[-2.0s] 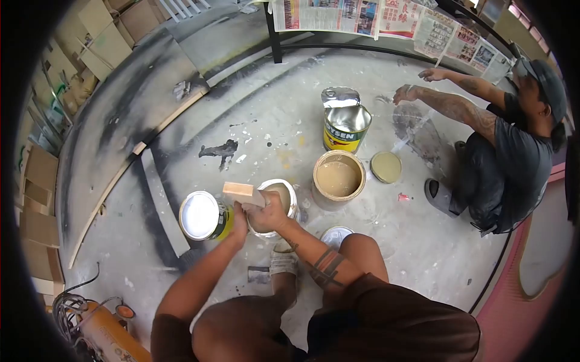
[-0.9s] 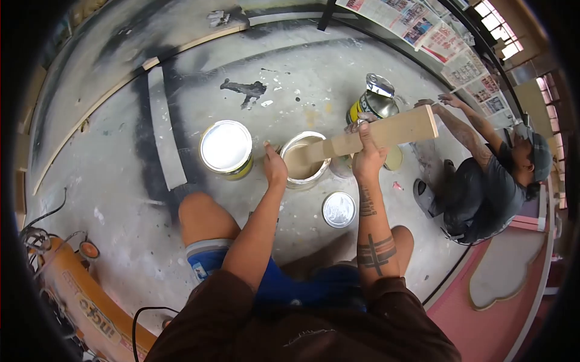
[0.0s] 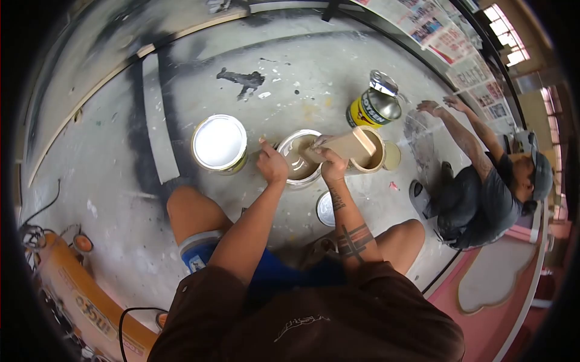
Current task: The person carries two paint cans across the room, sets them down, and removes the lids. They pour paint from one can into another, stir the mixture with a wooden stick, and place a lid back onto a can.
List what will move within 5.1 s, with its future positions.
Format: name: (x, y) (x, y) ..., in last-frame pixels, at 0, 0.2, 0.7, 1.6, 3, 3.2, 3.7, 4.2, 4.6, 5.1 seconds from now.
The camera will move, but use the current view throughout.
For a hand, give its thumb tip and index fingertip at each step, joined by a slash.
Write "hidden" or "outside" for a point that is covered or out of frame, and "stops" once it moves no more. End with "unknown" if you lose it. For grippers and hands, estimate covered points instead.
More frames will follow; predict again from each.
wooden stirring stick: (333, 149) (344, 140) (328, 138) (324, 148) (333, 137) (318, 149) (342, 140) (333, 148) (337, 150) (341, 153)
left hand: (261, 136)/(269, 147) (260, 136)/(265, 148) (257, 136)/(267, 147) (260, 136)/(268, 142) (256, 138)/(267, 146) (255, 138)/(268, 146) (256, 137)/(265, 147) (262, 134)/(272, 142) (265, 164)/(270, 160) (264, 166)/(268, 162)
right hand: (328, 147)/(327, 138) (327, 144)/(325, 136) (312, 148)/(308, 138) (315, 157)/(311, 149) (325, 152)/(317, 143) (318, 154)/(310, 145) (340, 146)/(337, 131) (333, 148)/(332, 137) (327, 157)/(327, 150) (329, 158)/(329, 152)

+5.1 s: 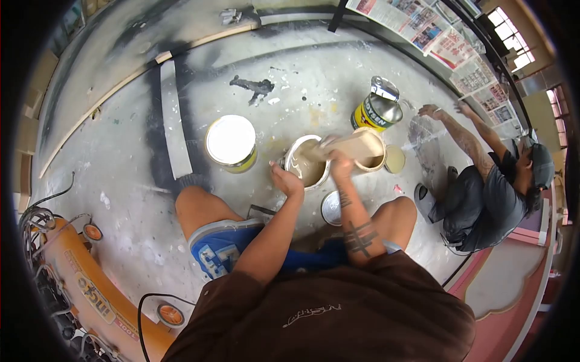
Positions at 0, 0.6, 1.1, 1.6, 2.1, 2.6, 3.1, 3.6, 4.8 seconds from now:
wooden stirring stick: (340, 148) (329, 148) (329, 139) (323, 151) (330, 143) (320, 151) (336, 139) (329, 152) (357, 132)
right hand: (330, 153)/(329, 147) (320, 157)/(319, 159) (317, 155)/(317, 155) (315, 157)/(316, 160) (317, 157)/(315, 153) (311, 158)/(312, 160) (318, 154)/(323, 154) (322, 154)/(320, 150) (340, 140)/(338, 132)

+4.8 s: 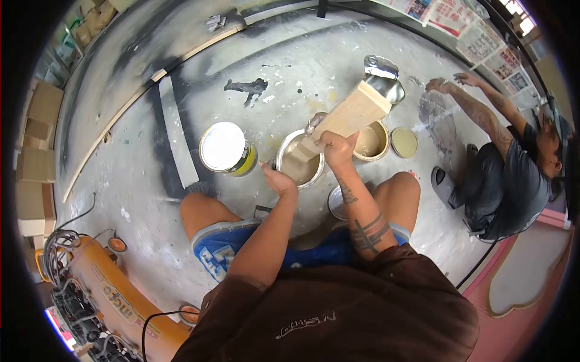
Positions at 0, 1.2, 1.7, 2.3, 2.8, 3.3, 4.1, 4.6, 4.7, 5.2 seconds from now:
wooden stirring stick: (336, 124) (320, 137) (325, 138) (328, 134) (311, 139) (318, 142) (317, 133) (317, 148) (314, 146) (272, 200)
left hand: (259, 161)/(267, 160) (258, 160)/(263, 157) (259, 159)/(267, 157) (259, 160)/(266, 159) (258, 159)/(270, 159) (260, 159)/(269, 161) (260, 160)/(270, 159) (263, 196)/(268, 194) (297, 191)/(303, 196) (333, 191)/(326, 190)
right hand: (318, 137)/(314, 128) (314, 147)/(308, 137) (311, 144)/(309, 132) (307, 146)/(310, 146) (307, 148)/(303, 140) (309, 150)/(307, 145) (307, 151)/(302, 140) (313, 153)/(308, 144) (307, 156)/(302, 147) (277, 198)/(269, 181)

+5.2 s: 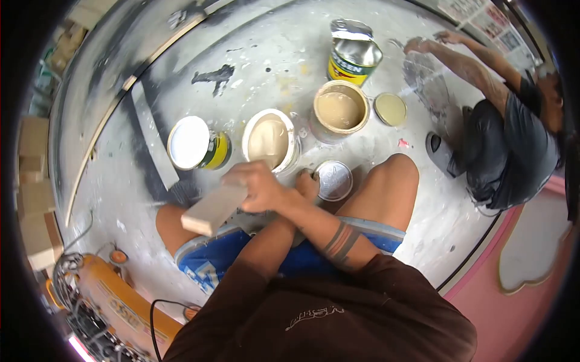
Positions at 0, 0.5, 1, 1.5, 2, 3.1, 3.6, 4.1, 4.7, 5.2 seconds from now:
wooden stirring stick: (233, 195) (236, 198) (240, 191) (320, 119) (304, 110) (297, 119) (299, 115) (283, 118) (285, 115) (275, 116)
large metal paint can lid: (333, 181) (333, 181) (334, 185) (307, 185) (213, 196) (190, 137) (188, 142) (190, 141) (194, 143) (196, 144)
left hand: (316, 171)/(308, 171) (320, 176)/(311, 173) (323, 177)/(311, 172) (308, 195)/(299, 183) (221, 225)/(214, 212) (199, 130)/(178, 119) (204, 118)/(183, 113) (203, 118)/(181, 111) (201, 121)/(177, 114) (200, 122)/(177, 115)
right hand: (239, 191)/(227, 175) (247, 204)/(231, 181) (250, 195)/(236, 173) (300, 134)/(294, 113) (288, 123)/(288, 106) (285, 130)/(282, 111) (285, 123)/(283, 110) (271, 123)/(267, 111) (275, 122)/(271, 114) (259, 128)/(262, 119)

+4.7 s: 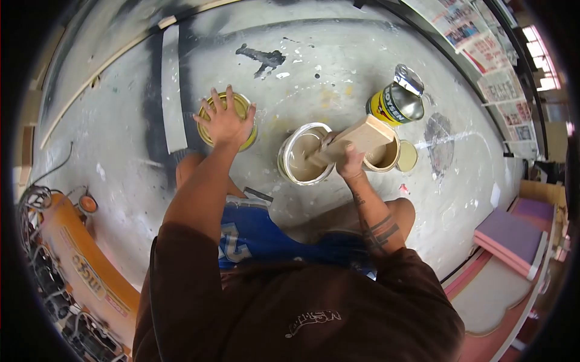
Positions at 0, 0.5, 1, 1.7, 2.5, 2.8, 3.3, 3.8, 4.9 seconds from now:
wooden stirring stick: (349, 144) (335, 138) (333, 151) (334, 146) (354, 152) (358, 156) (342, 148) (351, 156) (363, 152)
right hand: (343, 148)/(332, 135) (319, 143)/(317, 132) (332, 157)/(316, 147) (339, 144)/(336, 130) (376, 159)/(345, 138) (383, 162)/(349, 138) (347, 145)/(353, 129) (345, 159)/(342, 136) (355, 138)/(360, 125)

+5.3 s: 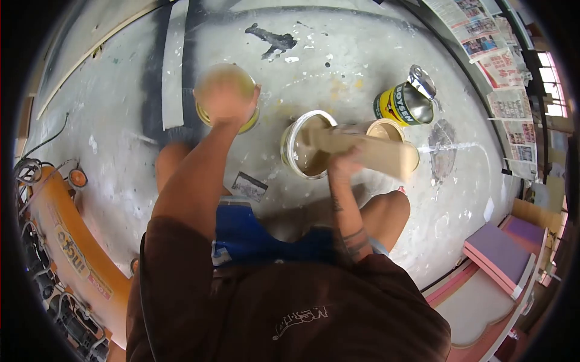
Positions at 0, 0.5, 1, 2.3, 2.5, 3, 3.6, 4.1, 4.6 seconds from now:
wooden stirring stick: (354, 148) (374, 155) (347, 145) (363, 160) (346, 141) (348, 149) (352, 151) (376, 164) (350, 147)
right hand: (360, 137)/(353, 125) (378, 151)/(362, 129) (340, 143)/(346, 129) (364, 153)/(346, 136) (346, 130)/(349, 129) (345, 139)/(361, 131) (351, 142)/(352, 131) (380, 161)/(362, 141) (351, 138)/(352, 130)

